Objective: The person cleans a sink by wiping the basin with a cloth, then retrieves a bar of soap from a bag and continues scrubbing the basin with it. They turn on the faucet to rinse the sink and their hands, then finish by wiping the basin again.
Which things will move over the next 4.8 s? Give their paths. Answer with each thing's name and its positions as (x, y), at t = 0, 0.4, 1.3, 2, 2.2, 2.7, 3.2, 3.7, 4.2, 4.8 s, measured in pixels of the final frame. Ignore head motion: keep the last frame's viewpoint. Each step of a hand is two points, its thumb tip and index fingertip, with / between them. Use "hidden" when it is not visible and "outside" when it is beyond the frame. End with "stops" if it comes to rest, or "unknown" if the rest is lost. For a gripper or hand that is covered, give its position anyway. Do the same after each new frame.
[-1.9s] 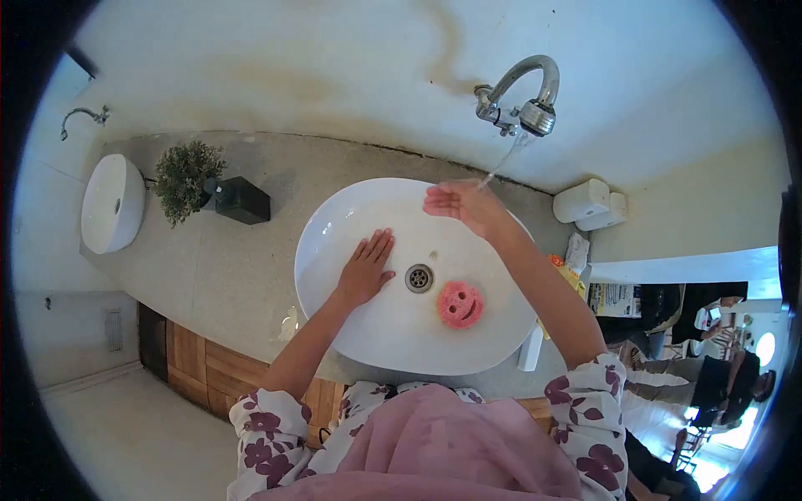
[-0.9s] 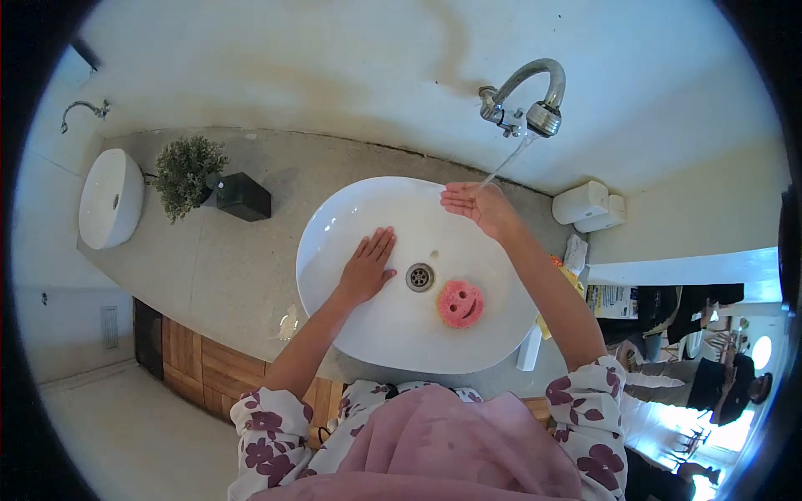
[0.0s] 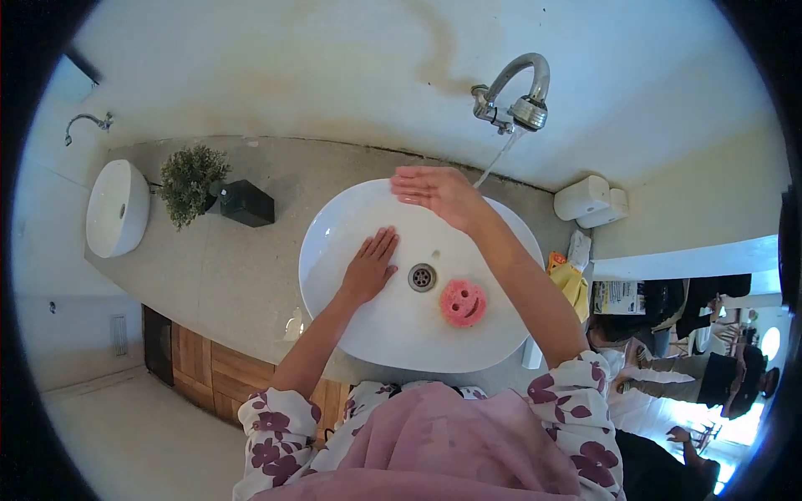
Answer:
right hand: (418, 169)/(400, 173) (442, 206)/(427, 198) (379, 208)/(371, 199) (391, 328)/(382, 332) (427, 238)/(417, 239) (364, 262)/(355, 266) (465, 191)/(449, 197) (394, 190)/(379, 193) (382, 243)/(372, 246) (468, 195)/(452, 197)

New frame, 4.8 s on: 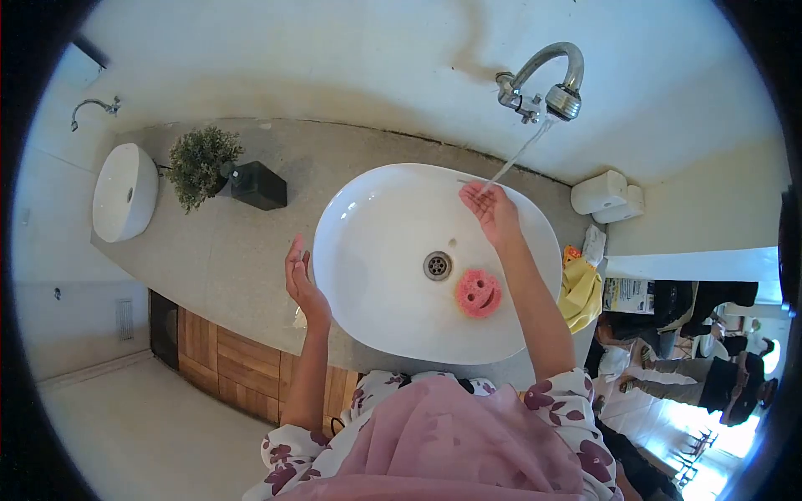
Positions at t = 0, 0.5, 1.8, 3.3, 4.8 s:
pink smiley-face sponge: (477, 293) (477, 293) (477, 293) (481, 294) (527, 306)
left hand: (296, 261)/(301, 238) (285, 262)/(296, 238) (297, 256)/(306, 236) (413, 219)/(400, 186) (536, 229)/(539, 194)
right hand: (489, 183)/(473, 185) (335, 317)/(331, 288) (532, 148)/(543, 138) (464, 317)/(469, 276) (509, 318)/(547, 291)

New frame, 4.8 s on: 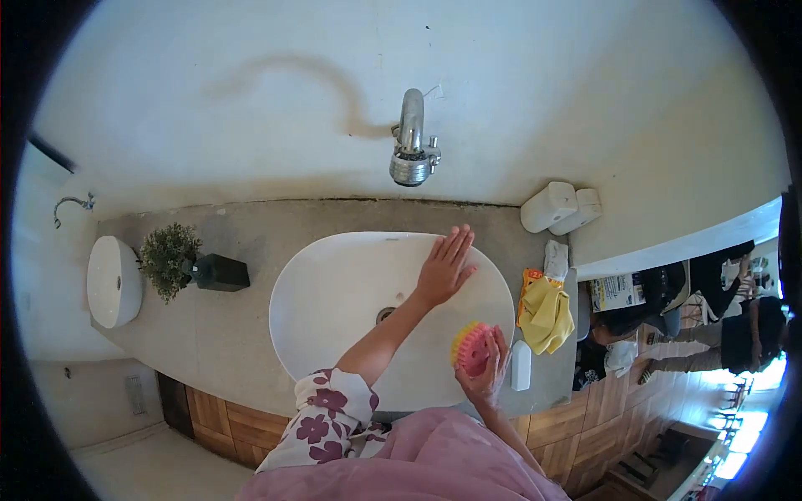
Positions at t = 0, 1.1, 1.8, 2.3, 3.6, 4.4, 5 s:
pink smiley-face sponge: (472, 349) (444, 356) (450, 357) (455, 353) (342, 311) (344, 318) (337, 315)
white scrub brush: (521, 366) (521, 366) (522, 358) (522, 352) (424, 246) (410, 285) (444, 315)
left hand: (474, 269)/(469, 234) (419, 279)/(409, 250) (419, 375)/(422, 356) (451, 370)/(450, 334) (358, 310)/(347, 283) (347, 289)/(337, 264) (296, 291)/(285, 271)
right hand: (459, 362)/(489, 332) (437, 375)/(437, 344) (511, 363)/(521, 353) (508, 378)/(532, 363) (417, 277)/(417, 251) (400, 310)/(401, 286) (430, 333)/(426, 311)

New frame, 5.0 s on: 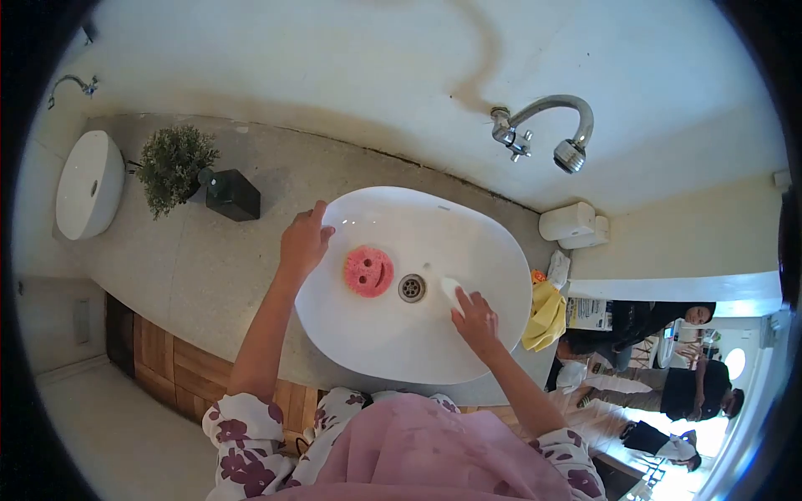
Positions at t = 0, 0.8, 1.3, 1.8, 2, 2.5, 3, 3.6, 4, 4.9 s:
white scrub brush: (454, 294) (451, 291) (441, 279) (432, 265) (451, 287) (438, 279) (430, 267) (443, 285) (440, 281) (446, 289)
left hand: (329, 235)/(322, 210) (328, 227)/(330, 193) (329, 226)/(330, 191) (329, 226)/(328, 190) stops
right hand: (452, 308)/(455, 285) (449, 305)/(452, 282) (445, 300)/(448, 276) (438, 282)/(440, 260) (453, 300)/(452, 279) (442, 300)/(444, 277) (436, 287)/(436, 265) (449, 301)/(448, 280) stops

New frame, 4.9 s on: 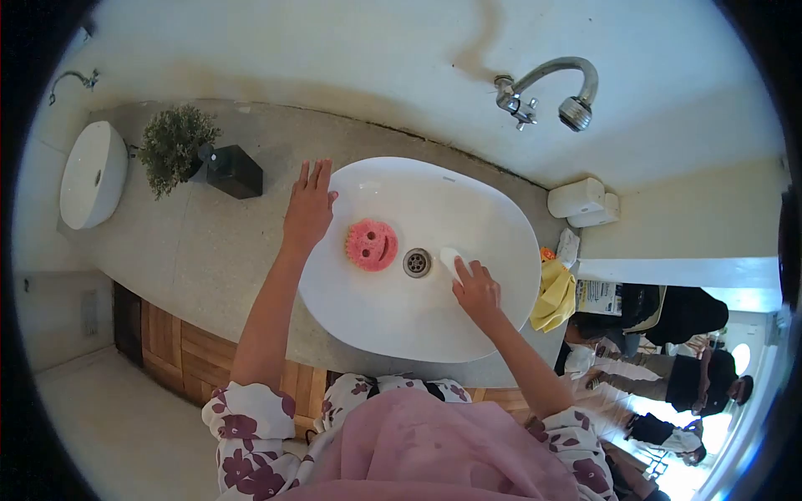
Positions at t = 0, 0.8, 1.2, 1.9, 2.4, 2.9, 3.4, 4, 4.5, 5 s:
white scrub brush: (452, 263) (453, 262) (453, 260) (430, 240) (444, 254) (453, 261) (448, 253) (446, 244) (449, 259) (444, 260)
right hand: (456, 277)/(457, 257) (456, 275)/(454, 255) (459, 279)/(459, 255) (437, 258)/(436, 236) (452, 270)/(449, 249) (456, 278)/(455, 254) (454, 270)/(453, 250) (453, 261)/(451, 239) (454, 272)/(452, 253) (452, 274)/(448, 254)

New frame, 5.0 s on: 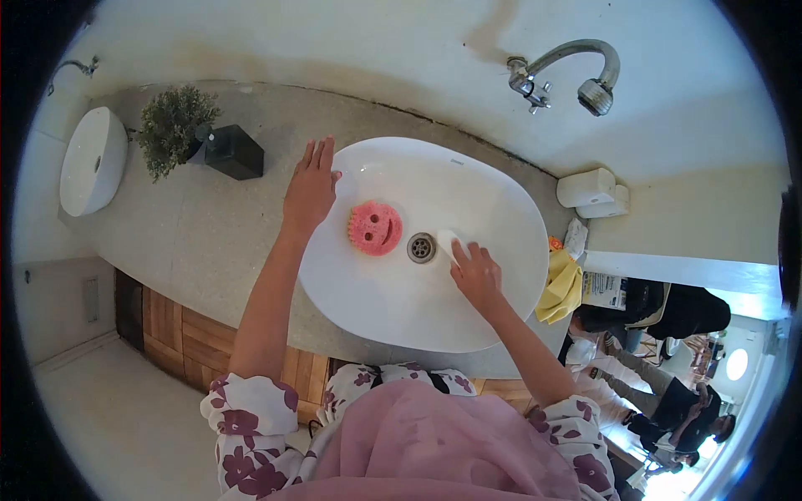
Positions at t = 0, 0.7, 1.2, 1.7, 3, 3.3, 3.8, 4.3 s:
white scrub brush: (450, 245) (452, 242) (450, 261) (451, 252) (446, 262) (444, 262) (442, 280) (445, 264)
right hand: (457, 260)/(454, 239) (458, 264)/(458, 240) (456, 277)/(456, 254) (452, 273)/(453, 247) (444, 279)/(451, 255) (439, 283)/(448, 257) (438, 297)/(446, 276) (440, 283)/(451, 258)

